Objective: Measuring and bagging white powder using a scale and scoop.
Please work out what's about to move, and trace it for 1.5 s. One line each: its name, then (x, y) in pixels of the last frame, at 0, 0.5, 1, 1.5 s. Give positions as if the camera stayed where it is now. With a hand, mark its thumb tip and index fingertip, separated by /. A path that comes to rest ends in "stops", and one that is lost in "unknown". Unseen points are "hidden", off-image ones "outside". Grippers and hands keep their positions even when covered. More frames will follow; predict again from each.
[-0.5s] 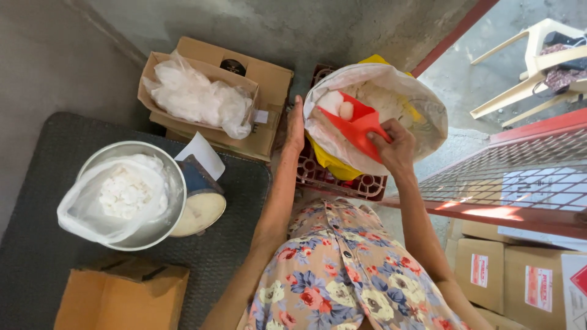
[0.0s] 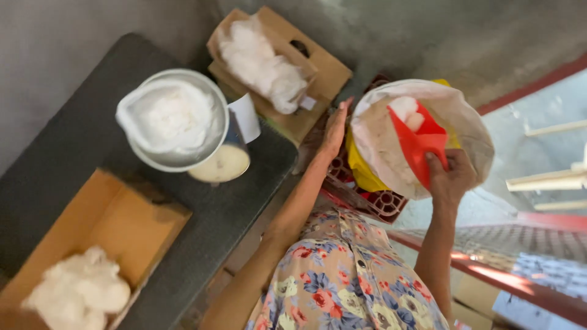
red plastic scoop: (420, 142) (335, 127) (198, 130) (72, 147)
left hand: (342, 104)/(351, 98) (272, 129)/(279, 121) (88, 165)/(104, 151) (44, 141)/(49, 134)
right hand: (427, 155)/(436, 156) (354, 138)/(363, 135) (222, 132)/(229, 124) (86, 143)/(83, 126)

